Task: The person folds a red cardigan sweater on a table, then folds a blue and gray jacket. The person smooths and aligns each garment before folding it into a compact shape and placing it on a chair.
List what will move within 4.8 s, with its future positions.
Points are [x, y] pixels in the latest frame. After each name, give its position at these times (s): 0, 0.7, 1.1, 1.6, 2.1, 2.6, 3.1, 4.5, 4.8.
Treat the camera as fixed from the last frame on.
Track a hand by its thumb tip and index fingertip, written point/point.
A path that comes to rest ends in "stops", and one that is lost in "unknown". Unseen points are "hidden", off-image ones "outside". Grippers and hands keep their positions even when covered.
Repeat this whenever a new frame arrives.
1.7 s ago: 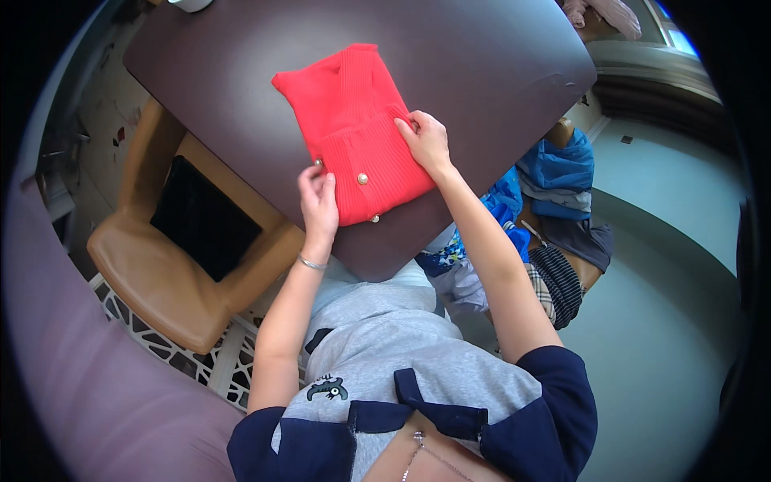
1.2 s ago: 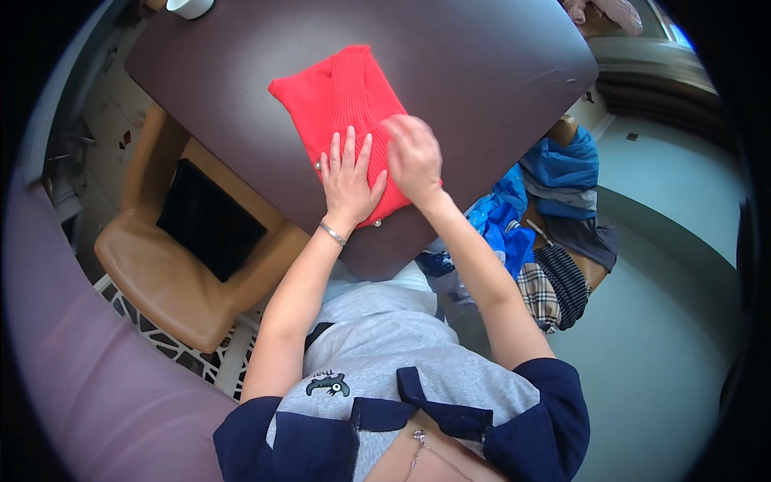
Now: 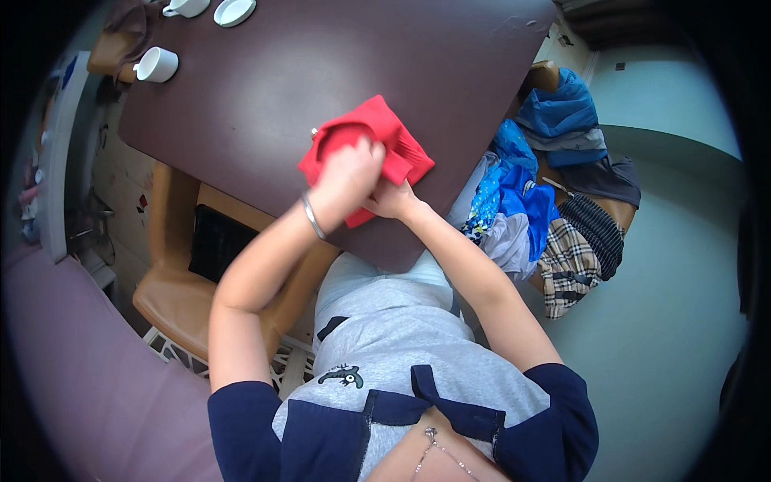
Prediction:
red cardigan sweater: [367, 151] [372, 163] [374, 166] [366, 189] [340, 196] [335, 202] [334, 199] [358, 192] [340, 191]
left hand: [365, 171]/[368, 156] [384, 235]/[397, 203] [393, 193]/[390, 139] [338, 199]/[338, 181] [273, 224]/[280, 208] [273, 227]/[279, 213] [256, 217]/[244, 207] [369, 208]/[361, 179] [363, 223]/[348, 187]
right hand: [355, 198]/[350, 168] [381, 171]/[386, 138] [392, 161]/[392, 140] [399, 184]/[398, 160] [344, 215]/[358, 203] [381, 189]/[403, 170] [384, 192]/[383, 187] [473, 194]/[461, 171] [370, 218]/[372, 207]

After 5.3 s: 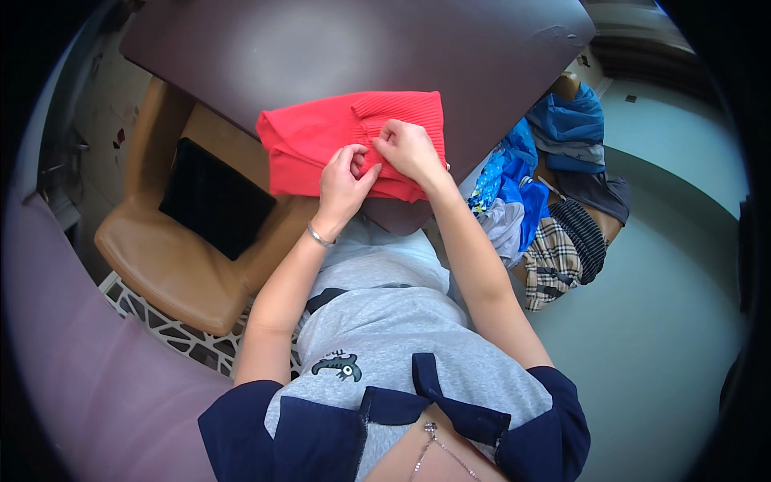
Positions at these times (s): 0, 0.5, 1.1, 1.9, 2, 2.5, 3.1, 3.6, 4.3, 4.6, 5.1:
red cardigan sweater: [353, 142] [354, 143] [353, 144] [356, 140] [352, 143] [350, 145] [348, 144] [380, 139] [384, 137] [387, 136] [389, 141]
left hand: [374, 165]/[364, 151] [371, 192]/[362, 178] [391, 182]/[399, 170] [383, 176]/[390, 146] [385, 176]/[389, 138] [286, 144]/[271, 138] [297, 132]/[286, 126] [386, 157]/[399, 132] [392, 160]/[398, 133] [393, 159]/[395, 145] [382, 156]/[391, 140]
right hand: [377, 141]/[387, 138] [381, 153]/[391, 142] [406, 147]/[406, 145] [409, 162]/[407, 142] [424, 156]/[418, 136] [402, 141]/[409, 133] [396, 137]/[395, 130] [409, 130]/[398, 127] [412, 127]/[402, 136] [386, 130]/[392, 136] [405, 191]/[415, 182]

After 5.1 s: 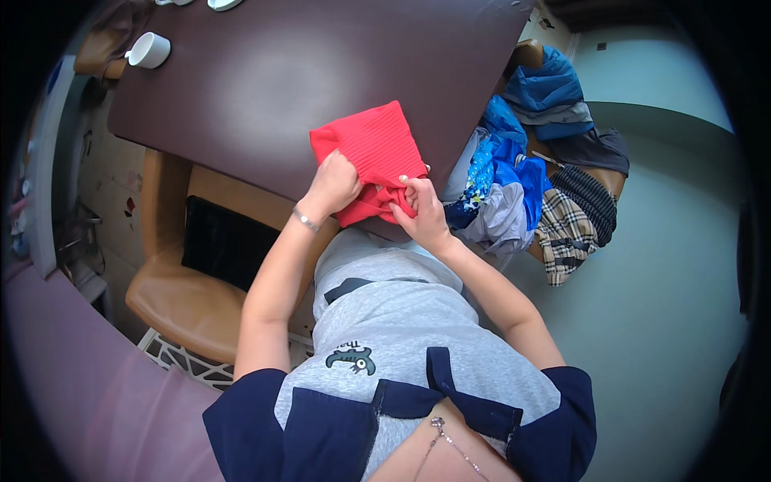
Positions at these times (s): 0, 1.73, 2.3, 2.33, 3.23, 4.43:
red cardigan sweater: [369, 159] [357, 141] [370, 136] [370, 136] [372, 136] [371, 143]
left hand: [367, 175]/[371, 158] [368, 153]/[364, 139] [394, 154]/[392, 140] [394, 154]/[392, 139] [374, 182]/[364, 165] [311, 197]/[312, 186]
right hand: [395, 201]/[402, 191] [389, 172]/[399, 163] [394, 187]/[391, 171] [390, 193]/[387, 180] [376, 158]/[366, 141] [363, 181]/[372, 163]

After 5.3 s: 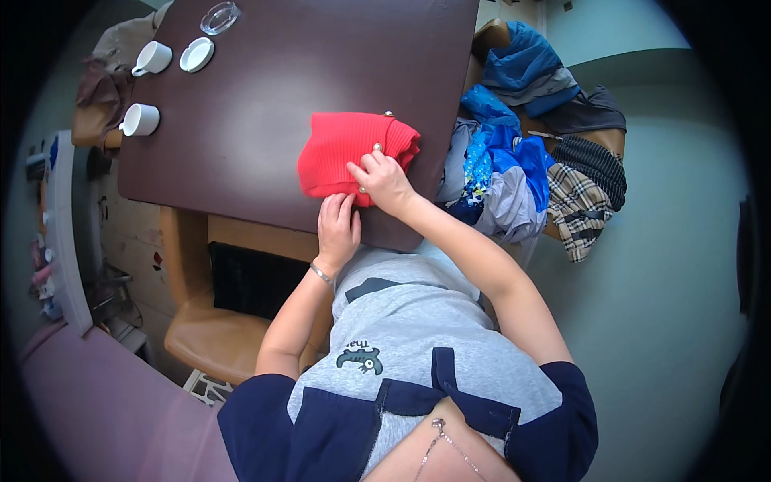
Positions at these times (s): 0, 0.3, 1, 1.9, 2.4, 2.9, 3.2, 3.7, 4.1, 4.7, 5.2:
red cardigan sweater: [354, 152] [352, 152] [351, 163] [361, 179] [352, 174] [352, 182] [347, 190] [348, 194] [356, 194] [281, 308] [274, 303]
left hand: [356, 213]/[353, 196] [370, 183]/[367, 169] [342, 185]/[341, 171] [360, 118]/[353, 117] [373, 213]/[370, 179] [368, 209]/[376, 184] [370, 224]/[374, 202] [365, 235]/[358, 218] [348, 189]/[341, 193] [319, 308]/[315, 295] [312, 285]/[316, 280]
right hand: [362, 177]/[354, 165] [366, 175]/[359, 167] [365, 212]/[349, 202] [398, 204]/[407, 205] [389, 208]/[375, 182] [398, 214]/[398, 210] [386, 203]/[380, 191] [391, 182]/[400, 138] [389, 165]/[398, 161] [290, 277]/[272, 262] [281, 290]/[267, 289]

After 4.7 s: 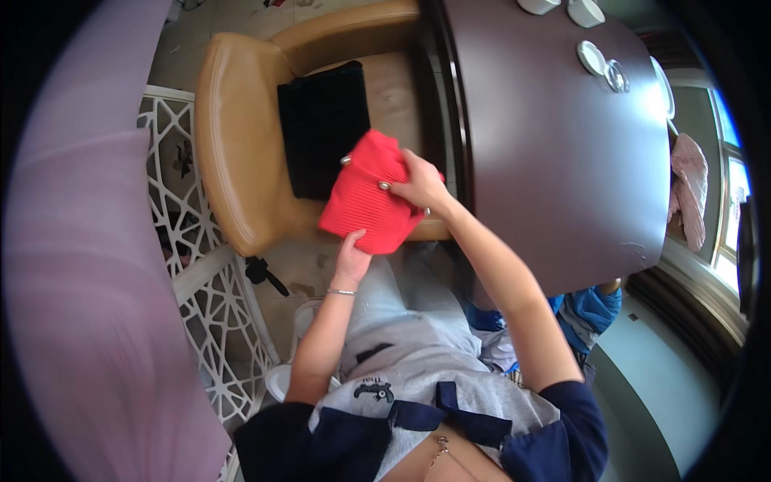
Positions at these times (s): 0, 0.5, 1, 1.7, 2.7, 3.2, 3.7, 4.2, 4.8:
red cardigan sweater: [375, 195] [324, 164] [324, 154] [352, 173] stops
blue and gray jacket: [496, 349] [496, 349] [496, 349] [496, 349] [547, 406] [599, 336] [514, 244] [504, 248] [531, 258]
left hand: [359, 228]/[364, 214] [350, 196]/[354, 197] [343, 189]/[327, 153] [391, 206]/[399, 188] [535, 392]/[569, 381] [648, 300]/[652, 288] [486, 137]/[475, 117] [493, 140]/[479, 132] [487, 169]/[486, 153]
right hand: [390, 185]/[397, 156] [326, 161]/[317, 143] [342, 186]/[353, 158] [472, 349]/[482, 353] [559, 420]/[563, 411] [576, 362]/[587, 349] [581, 258]/[587, 259] [507, 213]/[513, 204] [534, 215]/[558, 203]

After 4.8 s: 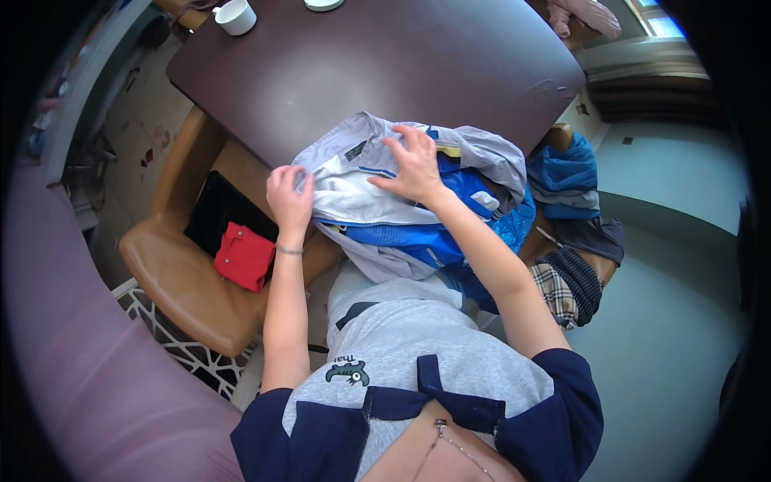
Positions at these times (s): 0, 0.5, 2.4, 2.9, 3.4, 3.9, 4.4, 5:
blue and gray jacket: [407, 205] [410, 198] [562, 77] [589, 48] [431, 116] [425, 125] [406, 127] [405, 130]
left hand: [312, 177]/[300, 168] [297, 173]/[292, 160] unknown
right hand: [380, 170]/[388, 141] [481, 137]/[476, 124] unknown

